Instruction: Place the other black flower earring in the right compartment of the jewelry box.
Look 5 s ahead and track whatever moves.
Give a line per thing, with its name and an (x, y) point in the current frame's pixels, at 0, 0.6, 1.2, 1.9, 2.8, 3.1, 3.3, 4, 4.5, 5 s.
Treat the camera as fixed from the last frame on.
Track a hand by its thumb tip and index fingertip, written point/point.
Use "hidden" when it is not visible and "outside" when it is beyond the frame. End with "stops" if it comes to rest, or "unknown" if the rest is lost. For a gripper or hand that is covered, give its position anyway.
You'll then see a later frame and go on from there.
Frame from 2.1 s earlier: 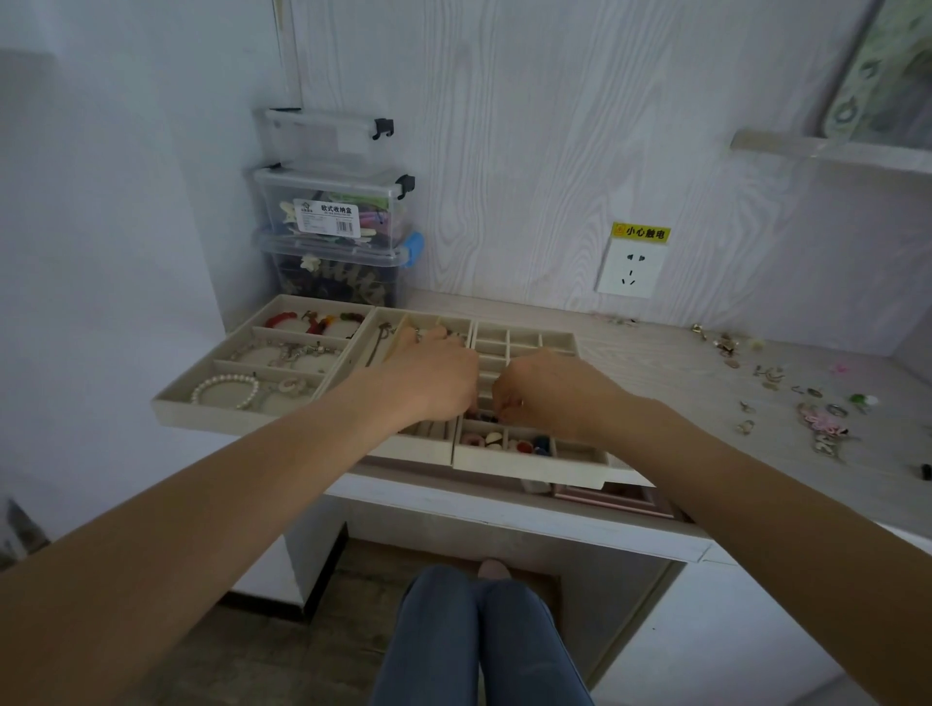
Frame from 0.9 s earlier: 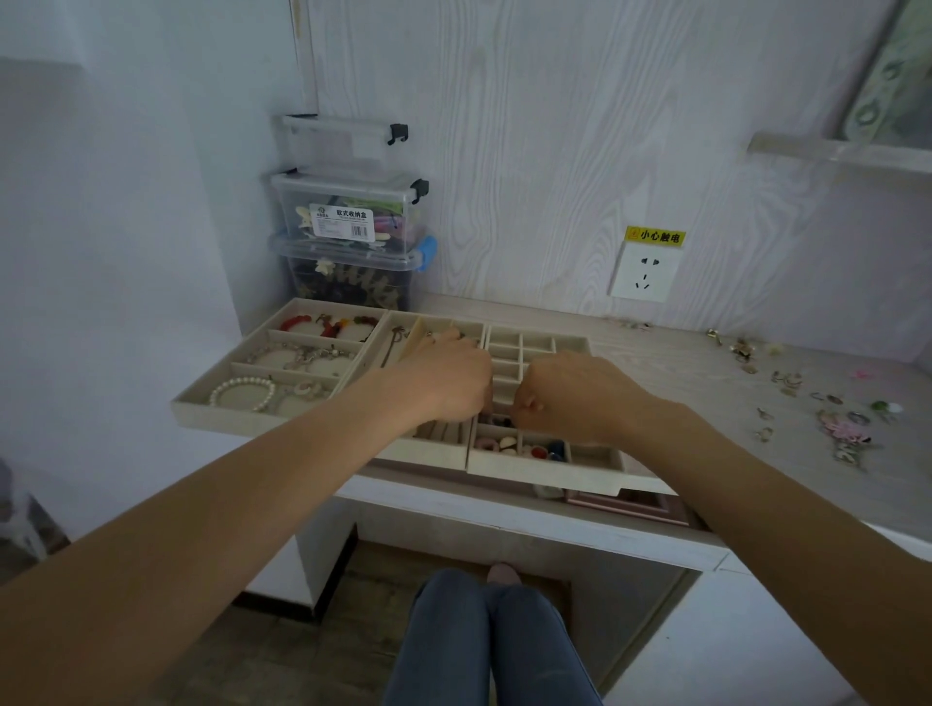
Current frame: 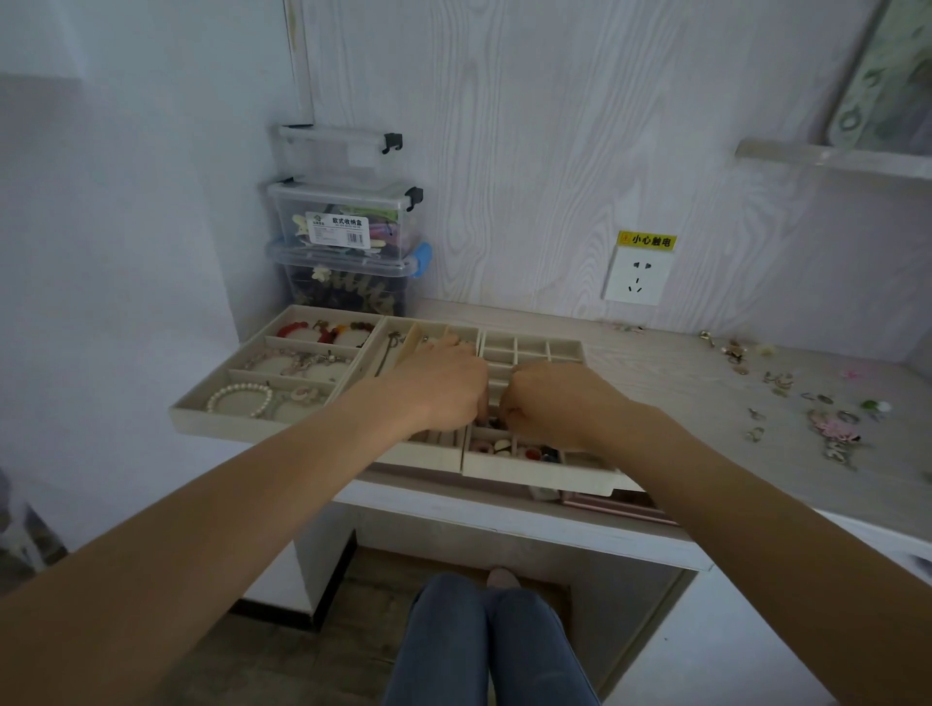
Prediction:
black flower earring: hidden outside outside outside (866, 328) (691, 339) (589, 358) (507, 395) (516, 397) (507, 393)
left hand: (474, 392)/(491, 400) (690, 346)/(691, 351) outside outside (861, 337)/(855, 341) (676, 348)/(675, 352) (580, 368)/(570, 377) (510, 377)/(507, 373) (509, 389)/(509, 388) (497, 379)/(492, 384)
right hand: (507, 404)/(516, 419) (720, 390)/(712, 343) outside outside (906, 325)/(906, 333) (732, 331)/(733, 336) (627, 345)/(623, 352) (544, 364)/(543, 377) (536, 377)/(532, 390) (531, 378)/(525, 391)

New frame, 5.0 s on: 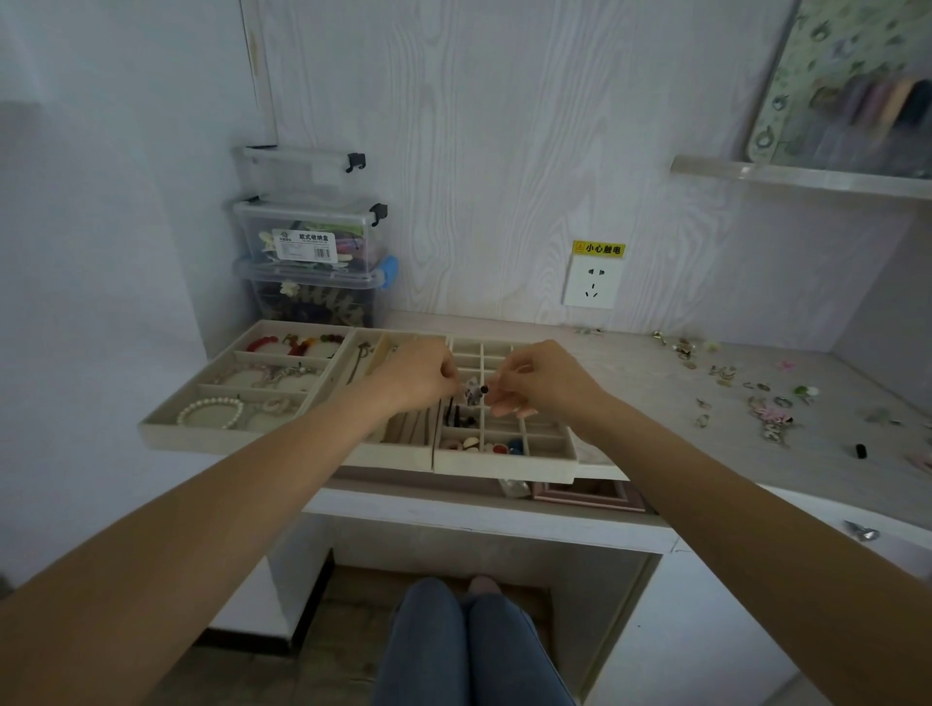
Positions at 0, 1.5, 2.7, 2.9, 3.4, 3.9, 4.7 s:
black flower earring: (473, 393) (473, 399) (464, 420) (460, 420) (464, 418) (463, 421) hidden
left hand: (463, 381)/(459, 387) (460, 400)/(449, 404) (431, 400)/(458, 410) (435, 403)/(450, 413) (436, 402)/(447, 411) (445, 402)/(454, 394) (648, 359)/(650, 367)
right hand: (494, 378)/(489, 390) (486, 383)/(485, 390) (478, 407)/(473, 408) (474, 409)/(482, 419) (490, 411)/(466, 412) (494, 403)/(463, 405) (720, 383)/(671, 360)

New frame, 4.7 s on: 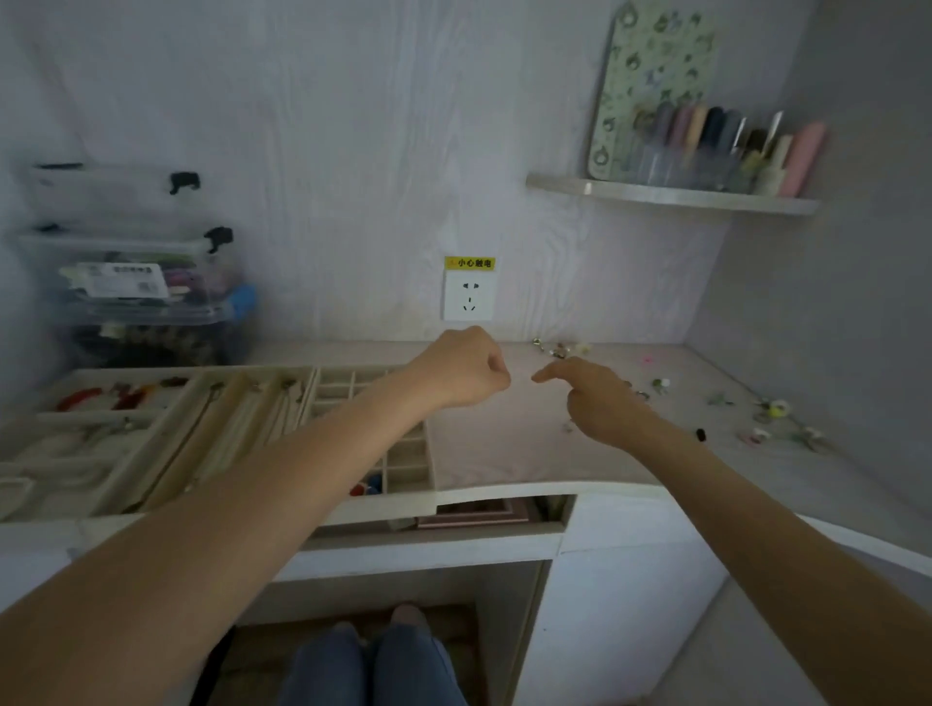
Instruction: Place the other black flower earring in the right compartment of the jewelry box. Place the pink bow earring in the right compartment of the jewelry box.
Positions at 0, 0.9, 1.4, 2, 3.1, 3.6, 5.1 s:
pink bow earring: hidden (632, 400) (589, 358) (412, 413) (365, 456) (367, 457) (373, 458)
left hand: (504, 375)/(508, 382) (631, 399)/(626, 394) (586, 356)/(588, 356) (414, 413)/(413, 418) (357, 447)/(350, 442) (357, 444)/(351, 440) (387, 376)/(423, 380)
right hand: (576, 390)/(534, 371) (636, 404)/(635, 400) (591, 367)/(586, 359) (422, 414)/(425, 405) (378, 445)/(376, 446) (394, 428)/(386, 418) (452, 379)/(445, 387)

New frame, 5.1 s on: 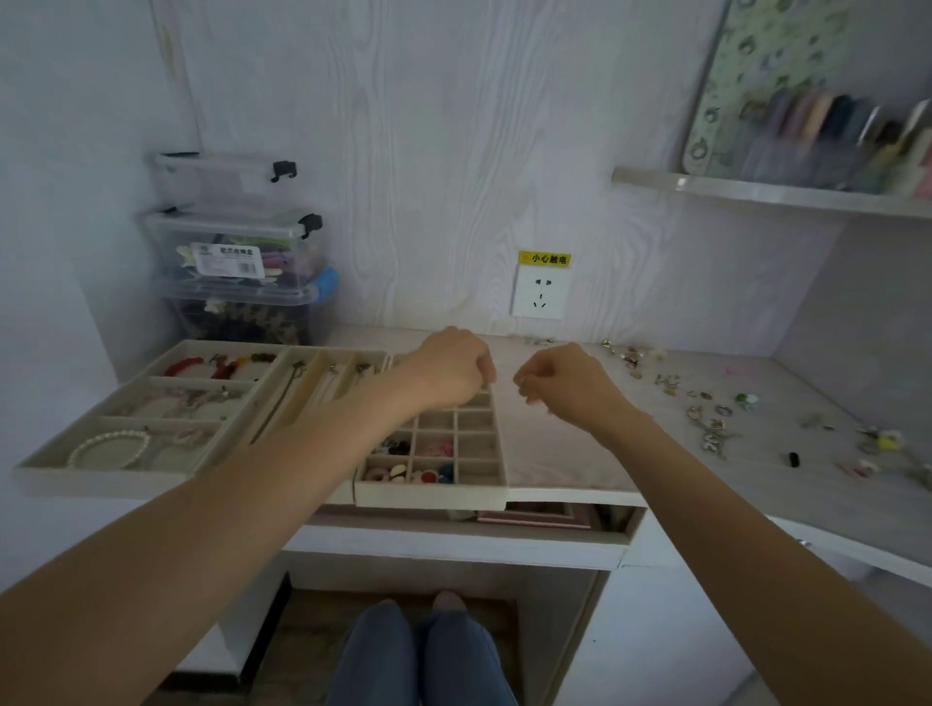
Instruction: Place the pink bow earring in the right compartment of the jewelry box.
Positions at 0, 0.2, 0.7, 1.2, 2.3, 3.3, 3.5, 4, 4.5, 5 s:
pink bow earring: (730, 371) (730, 371) (730, 371) (717, 352) (459, 399) (447, 427) (438, 435) (430, 439) (443, 446) (437, 448)
left hand: (461, 369)/(494, 375) (553, 344)/(579, 354) (702, 363)/(706, 346) (713, 354)/(716, 356) (462, 403)/(459, 399) (442, 432)/(446, 428) (438, 438)/(438, 436) (403, 417)/(434, 437) (395, 415)/(433, 440) (406, 431)/(428, 434)
right hand: (524, 377)/(515, 384) (608, 356)/(604, 340) (755, 370)/(754, 352) (710, 360)/(712, 357) (468, 402)/(469, 401) (445, 429)/(443, 432) (443, 430)/(435, 437) (446, 435)/(434, 439) (458, 432)/(440, 441) (451, 435)/(441, 446)

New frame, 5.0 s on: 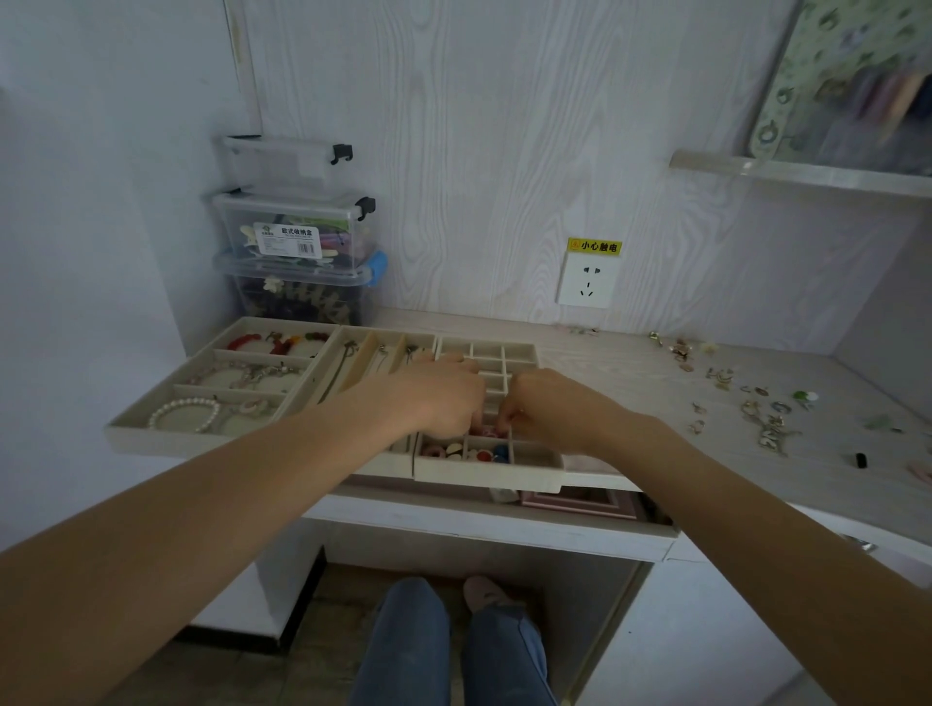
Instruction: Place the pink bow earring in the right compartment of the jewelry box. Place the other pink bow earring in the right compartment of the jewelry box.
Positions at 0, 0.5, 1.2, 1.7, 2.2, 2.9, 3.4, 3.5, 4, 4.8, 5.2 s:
yellow bead flower earring: (709, 348) (709, 348) (709, 348) (709, 348) (686, 339) (638, 321) (535, 397) (538, 415) (531, 449) stops
left hand: (461, 411)/(480, 415) (461, 414)/(488, 418) (527, 351)/(538, 354) (680, 327)/(684, 320) (709, 353)/(714, 350) (652, 325)/(642, 317) (524, 398)/(558, 370) (509, 414)/(545, 386) (474, 436)/(521, 429) stops
right hand: (504, 417)/(494, 428) (500, 416)/(499, 432) (580, 366)/(559, 350) (762, 373)/(769, 344) (778, 398)/(774, 384) (659, 314)/(639, 322) (541, 411)/(548, 399) (540, 426)/(548, 418) (537, 448)/(531, 437) (541, 436)/(537, 437) (524, 450)/(526, 442)

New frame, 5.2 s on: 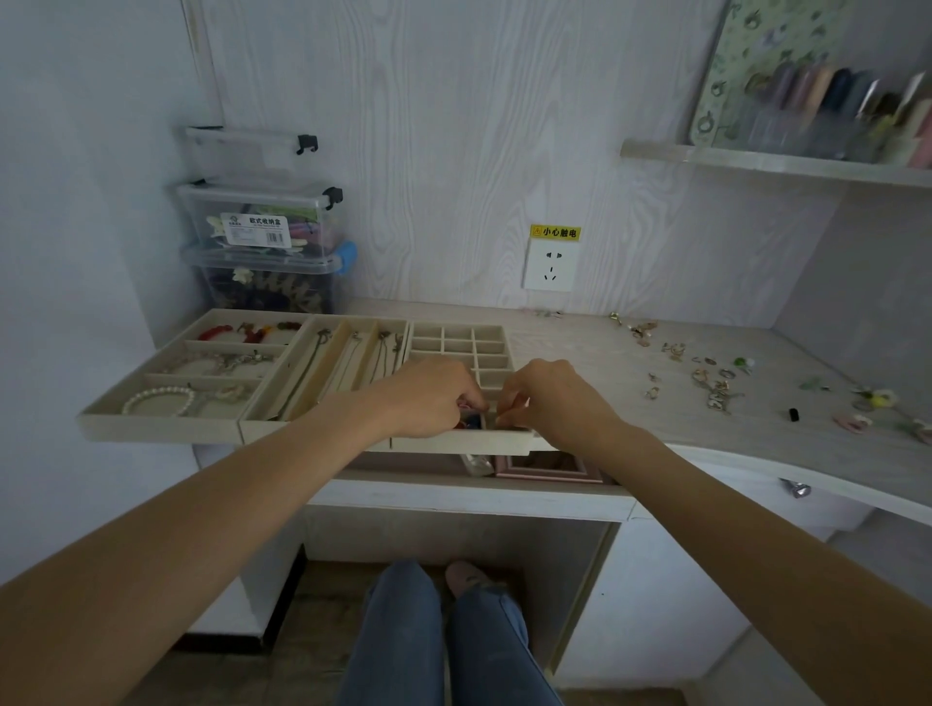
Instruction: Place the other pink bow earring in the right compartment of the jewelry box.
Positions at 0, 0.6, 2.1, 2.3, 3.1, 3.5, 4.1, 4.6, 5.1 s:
yellow bead flower earring: (881, 399) (881, 399) hidden (874, 378) (695, 327) (566, 370) (510, 412) (508, 413) (506, 419)
left hand: (447, 404)/(492, 404) (455, 406)/(492, 402) (853, 388)/(862, 399) (862, 374)/(878, 370) (704, 322)/(682, 304) (529, 368)/(546, 378) (515, 418)/(512, 411) (505, 415)/(504, 407) (504, 418)/(503, 411)
right hand: (495, 418)/(497, 412) (498, 414)/(490, 409) (880, 387)/(877, 386) (874, 379)/(876, 371) (686, 335)/(685, 326) (555, 379)/(556, 372) (513, 412)/(516, 402) (505, 410)/(510, 410) (516, 413)/(512, 412)

